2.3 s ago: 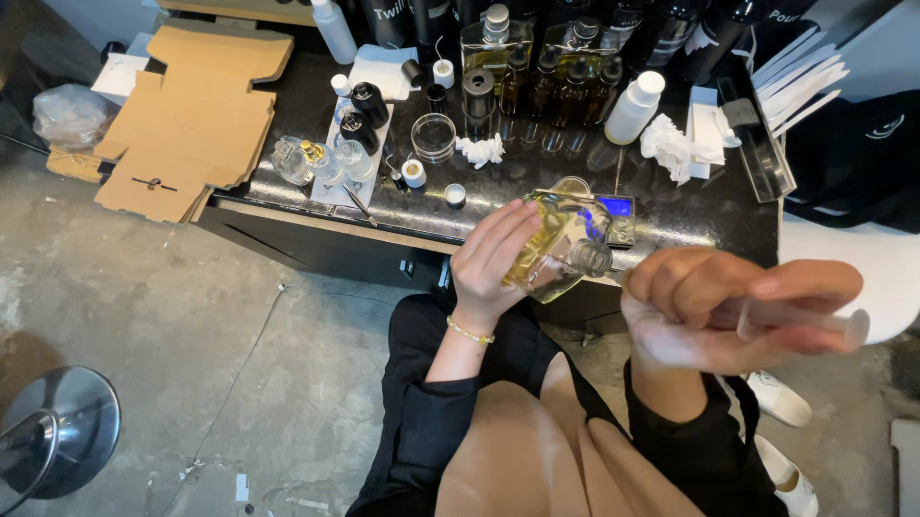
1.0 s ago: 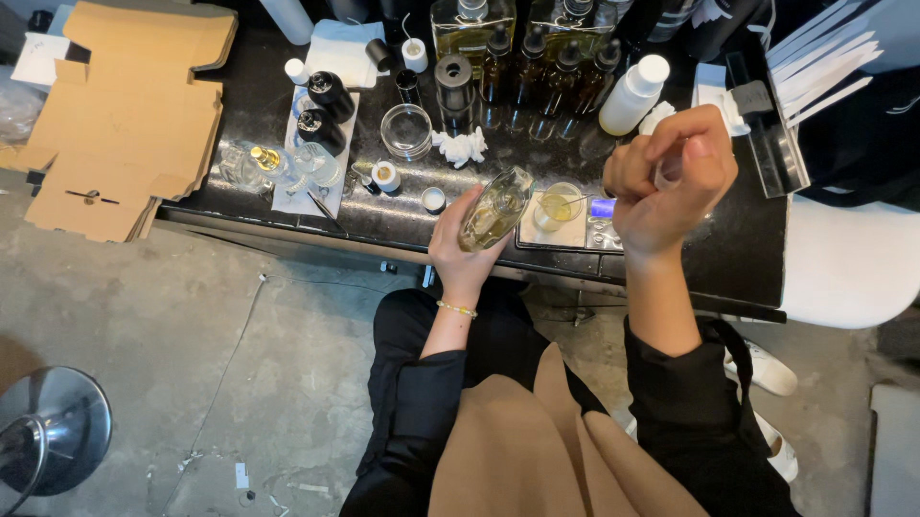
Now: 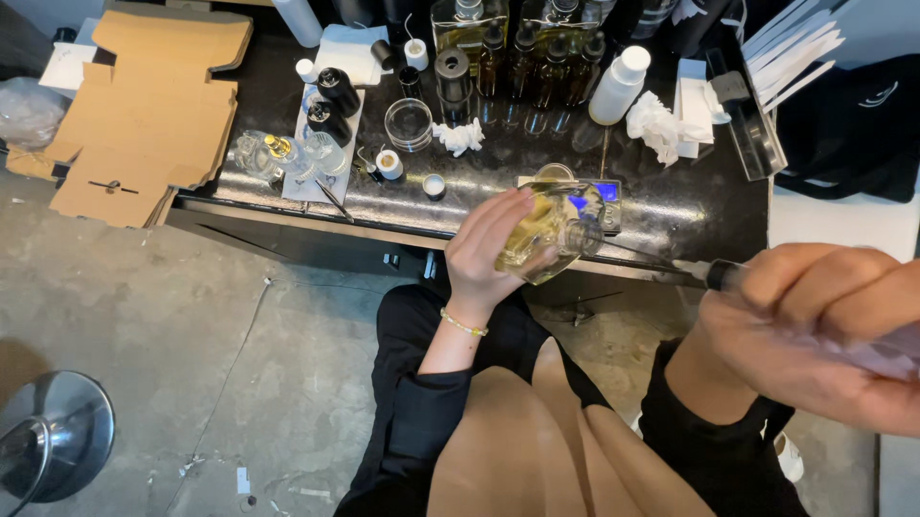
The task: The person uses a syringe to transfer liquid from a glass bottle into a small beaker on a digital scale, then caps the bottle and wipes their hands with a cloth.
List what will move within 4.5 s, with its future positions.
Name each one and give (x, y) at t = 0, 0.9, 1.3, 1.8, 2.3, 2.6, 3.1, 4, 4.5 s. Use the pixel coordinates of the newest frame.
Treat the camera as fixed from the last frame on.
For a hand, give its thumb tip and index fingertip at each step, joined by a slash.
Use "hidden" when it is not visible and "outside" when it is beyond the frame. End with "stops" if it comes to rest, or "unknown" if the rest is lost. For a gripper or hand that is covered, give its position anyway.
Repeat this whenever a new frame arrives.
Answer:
flat glass bottle of yellow liquid: (552, 230) (568, 282) (550, 269) (498, 176) (493, 175) (494, 174) (496, 175) (551, 236) (570, 287)
clear plastic syringe with needle: (791, 304) (677, 417) (630, 377) (783, 97) (637, 109) (623, 117) (618, 122) (809, 342) (669, 394)
left hand: (559, 244)/(531, 205) (567, 295)/(547, 259) (550, 267)/(523, 243) (513, 195)/(478, 158) (511, 188)/(475, 160) (511, 187)/(477, 159) (512, 188)/(479, 159) (558, 248)/(528, 208) (562, 294)/(550, 261)
right hand: outside/(853, 347) (600, 407)/(667, 441) (603, 442)/(644, 441) outside/(771, 119) (668, 64)/(630, 127) (637, 73)/(610, 133) (628, 79)/(607, 103) (911, 486)/(838, 400) (734, 470)/(671, 419)

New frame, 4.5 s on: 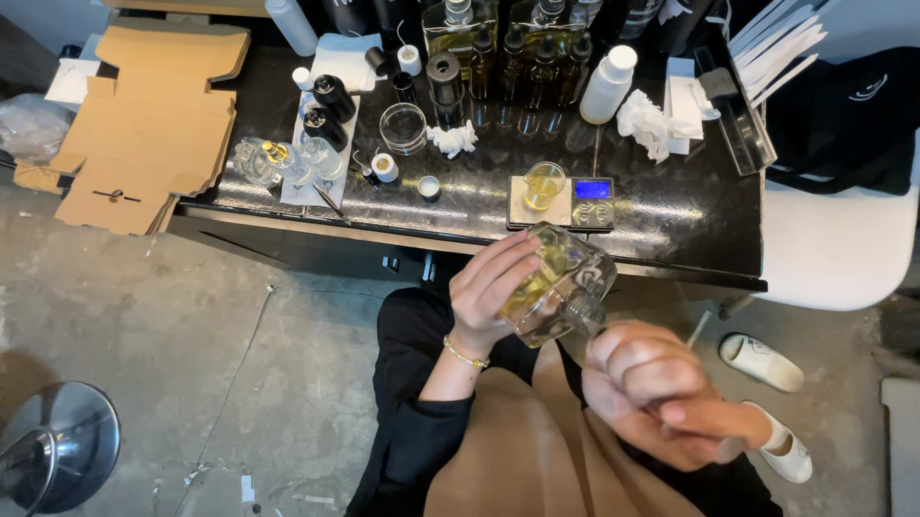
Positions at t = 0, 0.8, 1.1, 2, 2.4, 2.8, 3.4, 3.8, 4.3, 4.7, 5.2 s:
flat glass bottle of yellow liquid: (556, 284) (545, 263) (534, 251) (526, 241) (474, 190) (482, 190) (482, 193) (483, 192) (485, 203) (526, 238) (554, 258)
clear plastic syringe with needle: (650, 385) (696, 374) (673, 326) (718, 301) (776, 151) (658, 110) (640, 103) (643, 104) (744, 189) (729, 279) (702, 322)
left hand: (549, 292)/(537, 260) (544, 262)/(522, 237) (533, 252)/(509, 226) (537, 249)/(501, 214) (495, 204)/(457, 174) (498, 201)/(463, 176) (497, 204)/(464, 177) (496, 203)/(464, 177) (503, 215)/(465, 184) (537, 254)/(507, 214) (557, 265)/(531, 230)
right hand: (712, 456)/(654, 410) (790, 450)/(751, 400) (761, 386)/(717, 345) (835, 390)/(709, 309) outside/(801, 162) (721, 51)/(664, 120) (681, 51)/(656, 66) (666, 69)/(656, 50) (835, 185)/(783, 182) (815, 308)/(756, 297) (787, 355)/(734, 317)

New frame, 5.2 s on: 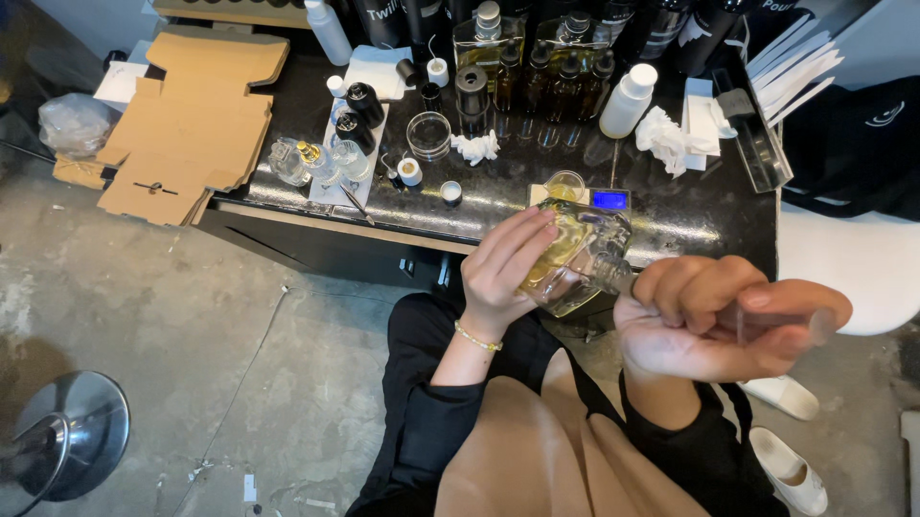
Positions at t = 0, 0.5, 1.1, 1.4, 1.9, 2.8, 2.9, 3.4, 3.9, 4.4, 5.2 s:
flat glass bottle of yellow liquid: (574, 257) (544, 232) (499, 196) (503, 199) (502, 198) (540, 227) (548, 232) (538, 239) stops
clear plastic syringe with needle: (719, 310) (770, 235) (690, 146) (668, 143) (658, 144) (689, 220) (680, 241) (689, 263) (659, 253) (699, 295) (663, 249)
left hand: (576, 264)/(553, 229) (555, 245)/(519, 207) (518, 208)/(480, 183) (516, 213)/(485, 185) (515, 212)/(485, 184) (553, 241)/(520, 203) (561, 244)/(532, 208) (550, 252)/(521, 213) (550, 259)/(515, 215) stops
right hand: (799, 340)/(750, 306) (898, 306)/(784, 261) (753, 117)/(691, 151) (703, 107)/(672, 121) (682, 105)/(663, 113) (752, 215)/(704, 222) (733, 245)/(688, 239) (778, 273)/(680, 282) (691, 257)/(670, 250) (791, 343)/(667, 300) (707, 241)/(665, 248)

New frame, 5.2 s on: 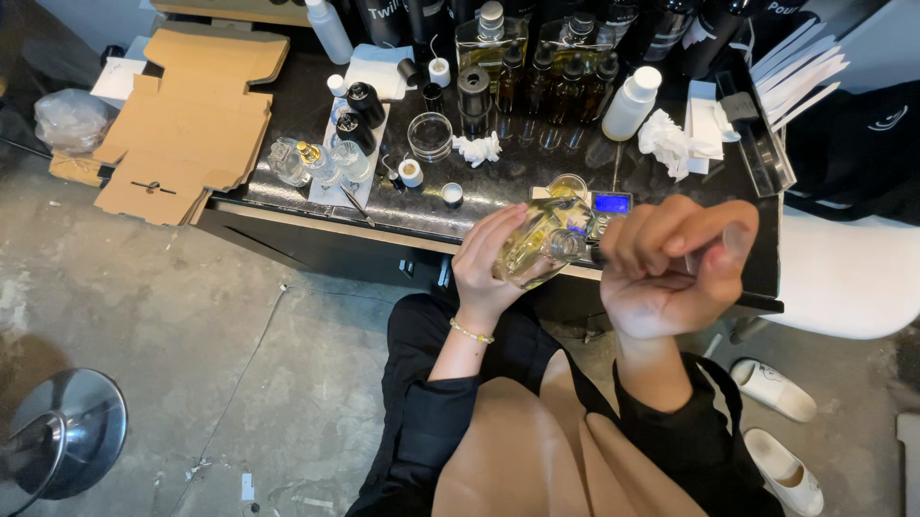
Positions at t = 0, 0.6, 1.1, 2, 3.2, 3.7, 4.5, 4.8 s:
flat glass bottle of yellow liquid: (542, 243) (535, 242) (527, 239) (465, 222) (316, 255) (343, 249) (549, 229) (581, 241)
clear plastic syringe with needle: (676, 250) (715, 284) (702, 302) (768, 258) (388, 129) stops
silver screw cap: (453, 192) (453, 192) (453, 192) (453, 192) (453, 192) (453, 193) (603, 211) (630, 220)
left hand: (556, 260)/(521, 215) (551, 256)/(517, 214) (542, 252)/(507, 215) (488, 234)/(445, 206) (341, 253)/(291, 241) (369, 248)/(320, 234) (567, 249)/(538, 205) (603, 267)/(577, 217)
right hand: (724, 242)/(679, 249) (841, 301)/(690, 292) (733, 327)/(737, 315) (837, 326)/(813, 243) (380, 213)/(361, 198) (437, 201)/(452, 168) (597, 240)/(591, 193) (637, 246)/(616, 204)

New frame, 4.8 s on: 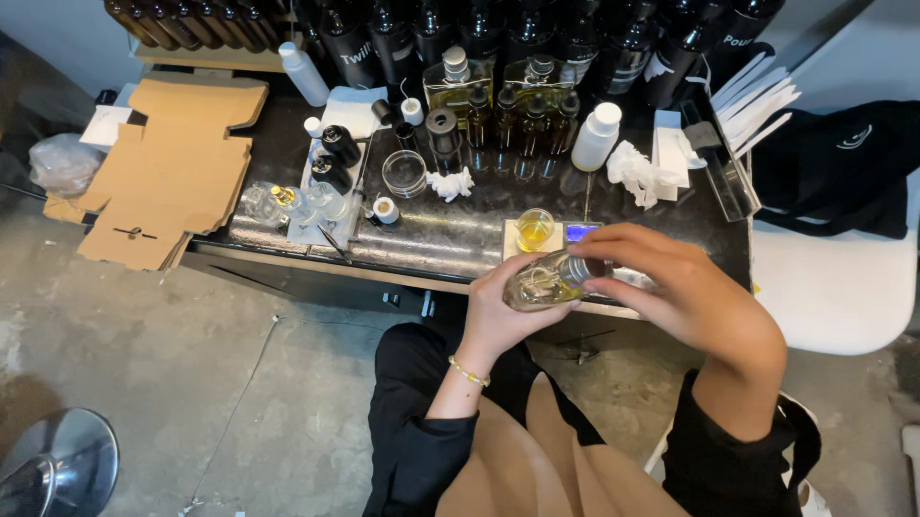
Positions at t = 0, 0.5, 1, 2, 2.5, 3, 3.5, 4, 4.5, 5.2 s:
flat glass bottle of yellow liquid: (549, 281) (547, 297) (540, 324) (537, 332) (539, 354) (536, 331) (536, 318) (540, 320) (542, 321) (535, 312)
silver screw cap: (586, 267) (573, 282) (562, 316) (573, 315) (576, 363) (583, 329) (577, 305) (574, 308) (577, 311) (566, 295)
left hand: (572, 307)/(544, 257) (560, 339)/(551, 276) (536, 370)/(546, 309) (540, 384)/(542, 315) (541, 410)/(551, 325) (553, 382)/(549, 303) (554, 364)/(538, 292) (552, 371)/(541, 297) (559, 370)/(547, 292) (552, 360)/(534, 293)
right hand: (594, 293)/(571, 252) (578, 320)/(555, 259) (565, 348)/(539, 313) (537, 325)/(584, 326) (532, 376)/(575, 348) (530, 341)/(607, 330) (526, 330)/(608, 311) (549, 322)/(586, 310) (538, 303)/(582, 310) (529, 301)/(587, 303)

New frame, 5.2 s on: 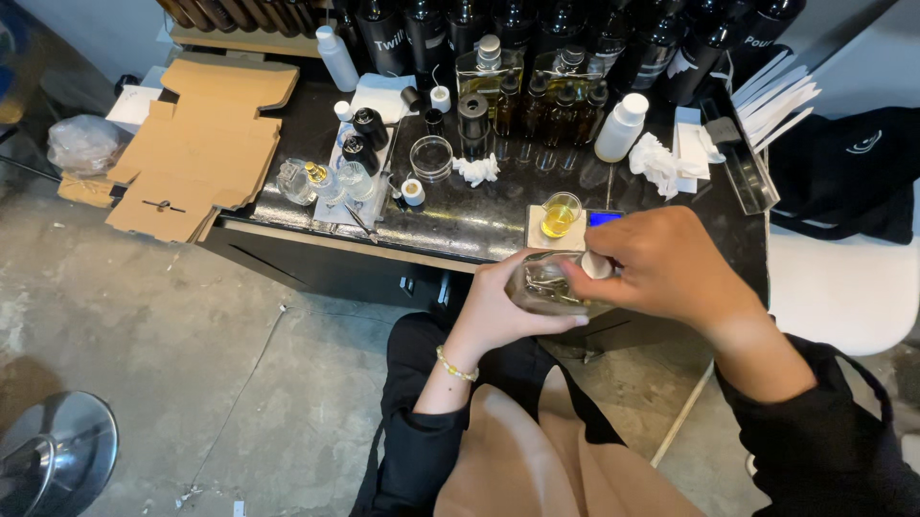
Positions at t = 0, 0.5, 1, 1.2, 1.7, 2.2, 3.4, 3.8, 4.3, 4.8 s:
flat glass bottle of yellow liquid: (562, 284) (565, 283) (567, 285) (578, 267) (699, 156) (699, 56) (643, 100) stops
silver screw cap: (597, 264) (602, 269) (598, 271) (606, 253) (752, 154) (731, 53) (656, 73) stops
large crumpled white cloth: (654, 164) (654, 164) (654, 164) (654, 164) (654, 164) (654, 164) (656, 160) (669, 182) (674, 276) (639, 295)
left hand: (580, 328)/(563, 264) (585, 324)/(569, 262) (581, 320)/(559, 260) (585, 302)/(558, 241) (573, 234)/(545, 183) (498, 225)/(499, 220) (500, 225)/(501, 223) (614, 230)/(616, 213) (663, 282)/(665, 247) (625, 296)/(626, 270)
right hand: (561, 269)/(617, 272) (565, 275)/(626, 281) (551, 319)/(602, 262) (580, 306)/(574, 232) (690, 196)/(714, 123) (694, 86)/(715, 38) (659, 193)/(657, 169) (699, 196)/(689, 197) (675, 281)/(673, 277) (636, 289)/(636, 292)

